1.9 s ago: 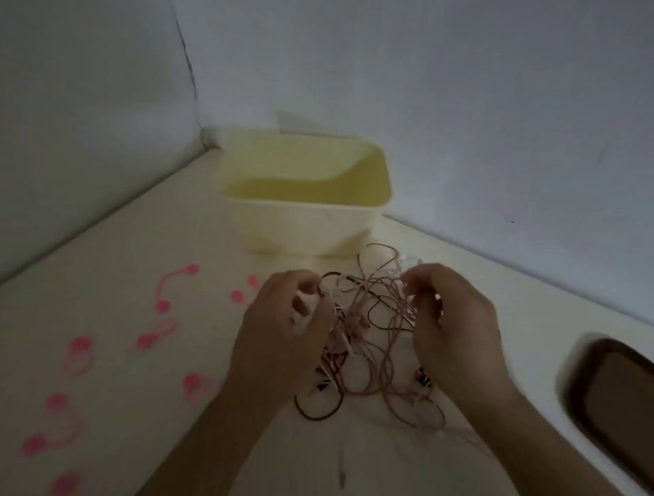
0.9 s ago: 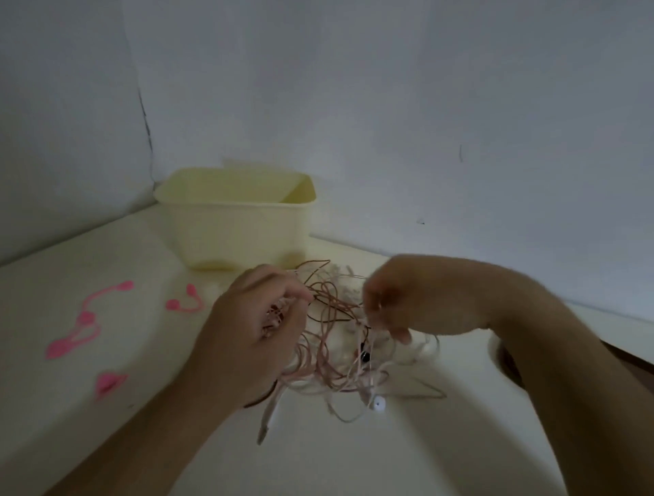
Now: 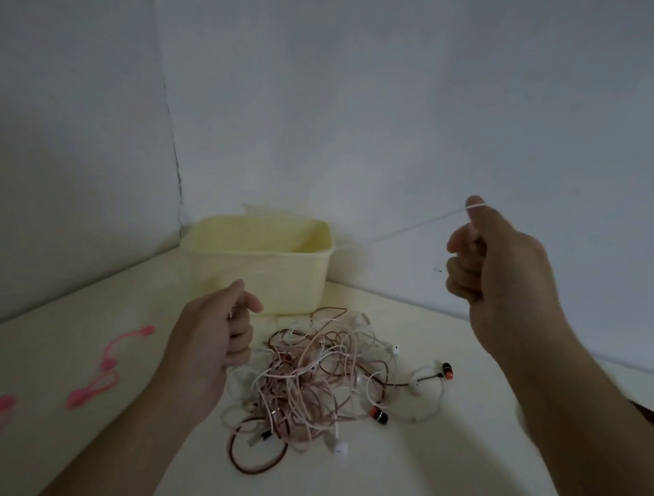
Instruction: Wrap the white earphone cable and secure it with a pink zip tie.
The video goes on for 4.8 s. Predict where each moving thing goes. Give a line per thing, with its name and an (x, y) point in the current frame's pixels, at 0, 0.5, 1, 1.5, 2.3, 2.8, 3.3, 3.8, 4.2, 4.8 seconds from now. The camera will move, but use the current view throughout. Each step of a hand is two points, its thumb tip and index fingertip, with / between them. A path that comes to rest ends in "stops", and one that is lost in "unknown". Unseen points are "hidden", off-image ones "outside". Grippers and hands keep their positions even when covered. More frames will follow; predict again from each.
white earphone cable: (353, 245) (296, 321) (282, 325) (334, 403) (333, 342) (319, 341) (281, 304) (349, 321) (386, 319) (329, 344)
tangle of pink and dark red cables: (312, 378) (312, 378) (312, 378) (312, 378) (335, 372) (334, 394) (322, 380) (323, 366) (358, 370) (348, 396)
left hand: (243, 288)/(256, 309) (263, 308)/(284, 291) (271, 315)/(297, 327) (333, 382)/(331, 421) (325, 363)/(324, 370) (324, 342)/(327, 328) (253, 300)/(268, 307) (280, 343)/(296, 311) (285, 345)/(298, 307) (329, 339)/(329, 342)
right hand: (463, 213)/(459, 241) (364, 291)/(350, 312) (347, 339)/(320, 327) (374, 438)/(351, 424) (383, 268)/(370, 276) (350, 329)/(319, 309) (397, 367)/(340, 346) (405, 263)/(394, 278) (383, 269)/(380, 244) (306, 373)/(323, 229)

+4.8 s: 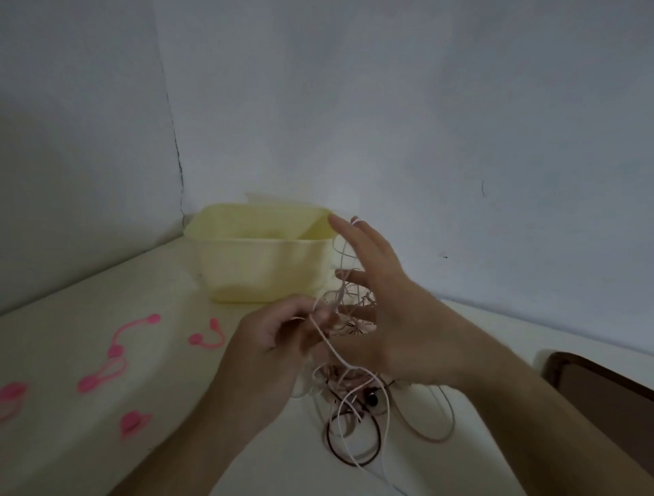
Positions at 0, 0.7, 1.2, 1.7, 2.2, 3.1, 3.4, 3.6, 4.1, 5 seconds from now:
white earphone cable: (337, 327) (296, 295) (276, 295) (285, 315) (315, 240) (306, 282) (301, 293) (307, 298) (292, 277) (308, 237)
tangle of pink and dark red cables: (358, 378) (348, 367) (328, 362) (325, 371) stops
left hand: (336, 324)/(336, 327) (257, 273)/(274, 281) (230, 270)/(244, 272) (273, 289)/(305, 318) (244, 283)/(261, 277) (298, 309)/(254, 256) (302, 303)/(307, 271) (302, 304)/(293, 253) (246, 282)/(241, 308) (212, 266)/(211, 296)
right hand: (314, 357)/(329, 213) (373, 308)/(367, 325) (475, 248)/(453, 250) (301, 358)/(294, 284) (366, 216)/(368, 214) (349, 284)/(289, 271) (336, 292)/(291, 280) (345, 295)/(287, 280) (358, 280)/(322, 271) (391, 196)/(370, 274)

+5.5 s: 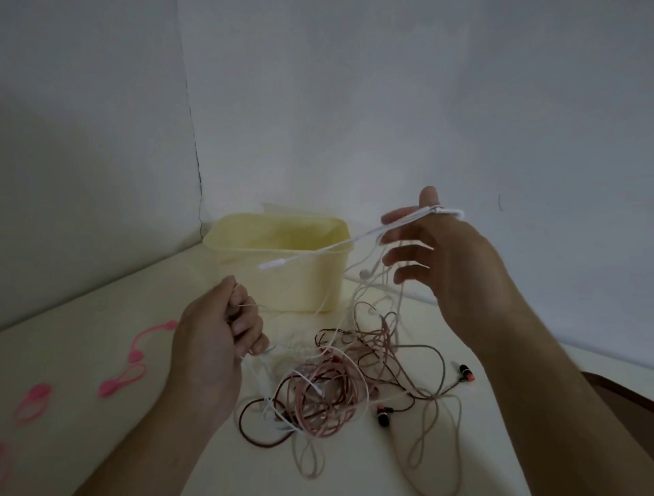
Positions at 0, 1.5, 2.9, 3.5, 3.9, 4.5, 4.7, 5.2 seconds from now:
white earphone cable: (327, 248) (324, 245) (295, 241) (297, 349) (360, 250) (304, 292) (316, 289) (324, 257)
left hand: (236, 276)/(236, 307) (256, 298)/(273, 300) (296, 296)/(316, 321) (310, 303)/(309, 337) (300, 314)/(299, 341) (285, 303)/(299, 315) (310, 323)/(323, 324) (241, 311)/(232, 309)
right hand: (416, 198)/(384, 229) (432, 205)/(418, 210) (422, 219)/(400, 211) (327, 306)/(317, 320) (444, 188)/(445, 196) (329, 295)/(327, 322) (349, 255)/(342, 286) (399, 218)/(394, 254)

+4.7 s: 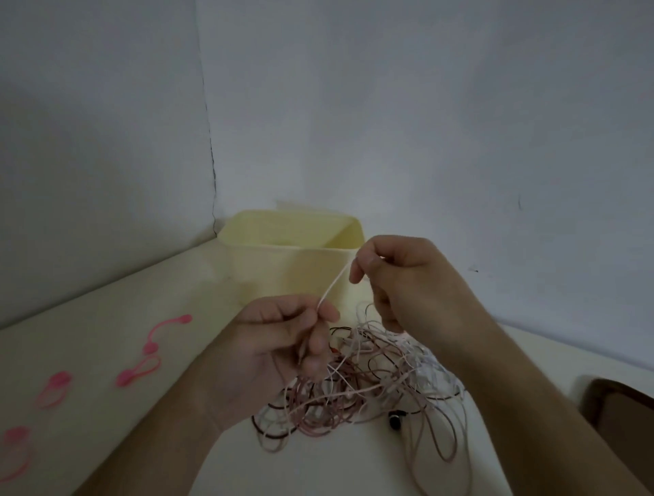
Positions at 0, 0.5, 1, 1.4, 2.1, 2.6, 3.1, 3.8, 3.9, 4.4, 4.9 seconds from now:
white earphone cable: (332, 286) (340, 254) (341, 293) (308, 305) (303, 294) (309, 292) (325, 282) (325, 305) (325, 305) (340, 271) (362, 341)
left hand: (326, 320)/(339, 321) (256, 307)/(247, 304) (327, 298)/(333, 303) (273, 277)/(249, 294) (338, 299)/(291, 313) (266, 300)/(235, 307) (244, 299)/(221, 306) (261, 303)/(236, 304) (261, 304)/(237, 303) (266, 304)/(245, 306) (334, 330)/(299, 337)
right hand: (365, 253)/(358, 284) (417, 216)/(411, 253) (316, 335)/(302, 346) (336, 333)/(342, 346) (329, 328)/(311, 351) (382, 292)/(353, 265) (427, 242)/(418, 254) (406, 264)/(403, 273) (407, 263)/(399, 274) (449, 229)/(439, 244) (498, 349)/(506, 359)

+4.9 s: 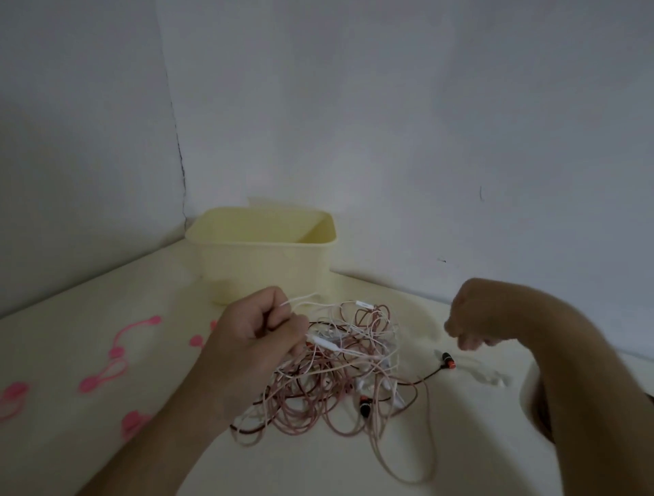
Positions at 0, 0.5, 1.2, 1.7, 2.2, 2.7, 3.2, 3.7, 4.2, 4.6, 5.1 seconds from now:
white earphone cable: (332, 332) (293, 314) (296, 292) (260, 286) (285, 314) (264, 278) (257, 279) (294, 317) (265, 279) (282, 291) (266, 273)
left hand: (303, 322)/(267, 330) (290, 294)/(263, 322) (279, 285)/(287, 316) (261, 285)/(282, 256) (298, 302)/(313, 304) (264, 282)/(275, 254) (263, 282)/(267, 256) (292, 303)/(312, 317) (263, 282)/(280, 262) (280, 296)/(298, 285) (263, 283)/(282, 259)
right hand: (461, 333)/(469, 342) (305, 317)/(305, 332) (310, 294)/(294, 304) (287, 301)/(291, 326) (304, 269)/(314, 293) (286, 330)/(292, 343) (284, 339)/(287, 348) (301, 277)/(322, 295) (295, 306)/(297, 328) (295, 300)/(301, 322) (307, 306)/(302, 322)

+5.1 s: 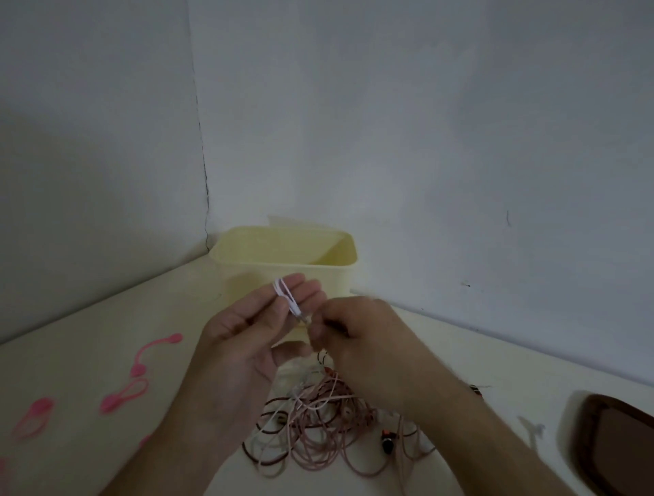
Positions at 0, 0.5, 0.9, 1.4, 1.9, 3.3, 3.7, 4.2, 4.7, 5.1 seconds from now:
white earphone cable: (289, 299) (314, 339) (319, 348) (316, 345) (287, 306) (307, 326) (299, 314) (305, 343) (295, 310) (293, 308)
left hand: (287, 310)/(306, 285) (316, 339)/(335, 342) (315, 335)/(338, 344) (325, 348)/(338, 338) (286, 309)/(299, 297) (311, 334)/(325, 336) (289, 312)/(319, 301) (311, 320)/(323, 348) (284, 303)/(297, 326) (278, 302)/(288, 326)
right hand: (329, 333)/(325, 351) (322, 327)/(333, 356) (330, 325)/(338, 349) (325, 307)/(329, 330) (304, 339)/(330, 361) (319, 321)/(331, 342) (335, 314)/(335, 341) (324, 315)/(333, 338) (320, 323)/(312, 348) (320, 314)/(297, 319)

